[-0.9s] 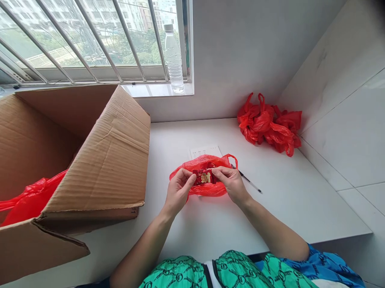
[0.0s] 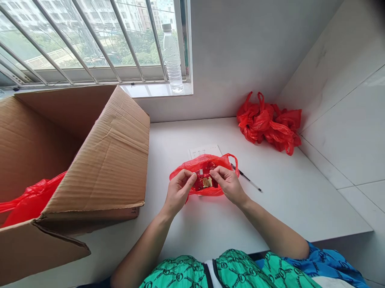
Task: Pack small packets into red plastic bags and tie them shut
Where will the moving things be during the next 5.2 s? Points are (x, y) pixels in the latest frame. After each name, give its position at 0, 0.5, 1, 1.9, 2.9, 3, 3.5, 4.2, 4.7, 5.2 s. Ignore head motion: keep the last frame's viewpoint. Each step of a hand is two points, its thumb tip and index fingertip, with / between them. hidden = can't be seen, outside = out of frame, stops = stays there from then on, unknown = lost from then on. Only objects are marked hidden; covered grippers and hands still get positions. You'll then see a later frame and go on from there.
left hand: (196, 176)/(194, 183) (198, 178)/(193, 188) (199, 181)/(191, 191) (199, 182)/(200, 182) (199, 182)/(199, 185) (199, 182)/(199, 185) (196, 178)/(196, 181) (185, 171)/(184, 162) (190, 198)/(184, 189) (188, 200)/(183, 189)
right hand: (212, 172)/(215, 181) (212, 173)/(213, 183) (211, 177)/(209, 179) (212, 181)/(211, 180) (211, 176)/(208, 180) (211, 175)/(208, 179) (219, 167)/(212, 173) (233, 158)/(230, 158) (233, 161)/(235, 165) (233, 153)/(233, 155)

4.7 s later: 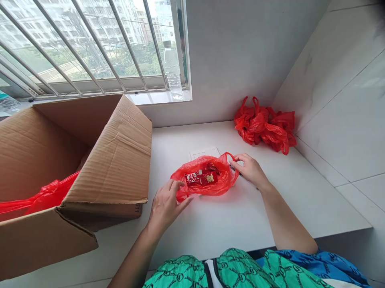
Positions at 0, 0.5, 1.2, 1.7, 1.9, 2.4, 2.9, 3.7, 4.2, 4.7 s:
red plastic bag of packets: (205, 176) (203, 175) (211, 169) (214, 161) (209, 166) (210, 167) (210, 169) (204, 164) (202, 163) (201, 166)
left hand: (190, 196)/(184, 188) (189, 198)/(183, 188) (173, 162)/(172, 157) (186, 130)/(181, 116) (195, 140)/(198, 123) (212, 151)/(208, 135) (205, 143)/(210, 138) (183, 134)/(183, 132) (187, 140)/(189, 142) (201, 162)/(200, 154)
right hand: (230, 161)/(233, 165) (228, 152)/(229, 154) (233, 139)/(232, 142) (235, 128)/(235, 113) (203, 155)/(206, 130) (220, 127)/(207, 134) (216, 149)/(210, 150) (228, 164)/(242, 169) (230, 154)/(227, 147) (198, 171)/(198, 152)

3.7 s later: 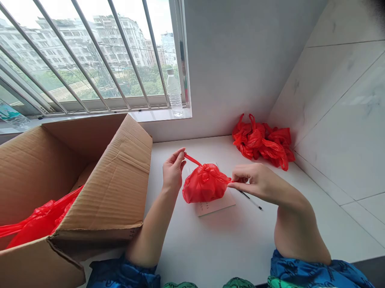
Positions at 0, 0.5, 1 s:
left hand: (184, 152)/(184, 149) (189, 158)/(190, 158) (202, 179)/(201, 170)
right hand: (229, 185)/(243, 190) (231, 172)/(228, 164) (200, 189)/(199, 168)

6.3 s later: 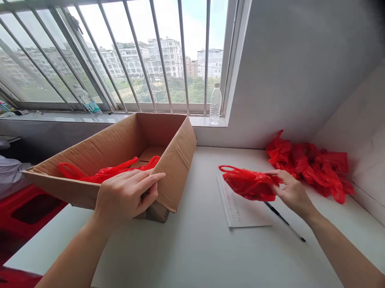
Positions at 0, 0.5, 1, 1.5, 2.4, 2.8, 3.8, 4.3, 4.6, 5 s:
red plastic bag of packets: (287, 176) (252, 195) (241, 197) (250, 208) (244, 208) (248, 211) (244, 198) (253, 195) (256, 193) (250, 195)
large open cardboard box: (123, 164) (140, 161) stops
left hand: (153, 181)/(163, 175) (238, 198)/(247, 195) (233, 191)/(231, 192) (239, 199)/(240, 199) (236, 199)/(235, 203) (243, 206)/(242, 204) (234, 196)/(237, 195) (230, 198)/(227, 179) (242, 207)/(253, 207) (245, 204)/(245, 199)

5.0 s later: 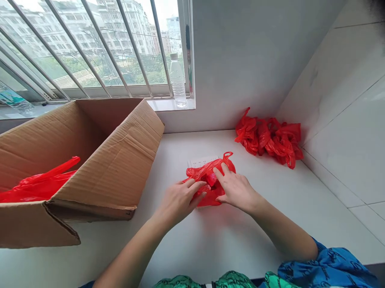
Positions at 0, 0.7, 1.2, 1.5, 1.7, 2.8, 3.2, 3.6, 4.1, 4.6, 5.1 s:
red plastic bag of packets: (210, 182) (204, 184) (203, 188) (203, 188) (203, 188) (202, 184) (205, 184) (205, 185) (204, 184) (201, 189) (202, 186)
square red packet with white print: hidden (211, 180) (211, 160) (207, 163) (209, 163) hidden hidden hidden hidden hidden hidden
small dark red patterned packet: hidden hidden hidden hidden hidden hidden hidden (210, 188) (207, 186) (205, 169) (210, 186)
left hand: (204, 193)/(205, 187) (201, 200)/(192, 192) (200, 171)/(201, 166) (200, 170)/(198, 180) (201, 171)/(198, 180) (192, 191)/(189, 196) (199, 191)/(196, 196) (199, 197)/(197, 193) (199, 193)/(195, 191) (203, 175)/(201, 183) (194, 175)/(190, 166)
right hand: (220, 197)/(215, 173) (222, 182)/(219, 183) (214, 158)/(209, 158) (212, 157)/(206, 164) (206, 164)/(204, 165) (211, 179)/(211, 177) (216, 188)/(211, 183) (218, 190)/(216, 186) (215, 183)/(223, 193) (211, 166)/(209, 174) (223, 161)/(234, 172)

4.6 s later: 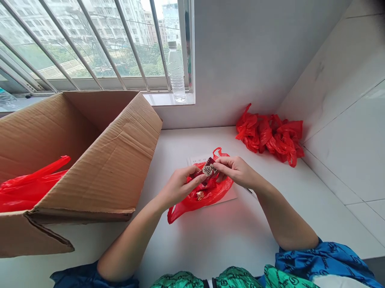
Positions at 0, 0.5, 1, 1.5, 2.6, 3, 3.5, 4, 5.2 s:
red plastic bag of packets: (203, 190) (204, 186) (205, 186) (206, 180) (201, 193) (208, 183) (211, 183) (209, 182) (202, 170)
small dark red patterned packet: (208, 169) (213, 187) (213, 187) hidden hidden hidden hidden hidden hidden
left hand: (205, 175)/(202, 183) (196, 175)/(190, 165) (180, 212)/(182, 189) (175, 159)/(170, 134) (206, 155)/(212, 140) (218, 161)/(213, 137) (210, 148)/(208, 154) (207, 146)/(210, 147) (176, 139)/(174, 135)
right hand: (214, 165)/(212, 174) (226, 160)/(237, 171) (220, 158)/(225, 161) (235, 157)/(241, 157) (194, 170)/(194, 154) (225, 137)/(213, 140) (217, 142)/(208, 144) (211, 154)/(212, 147) (239, 179)/(242, 186)

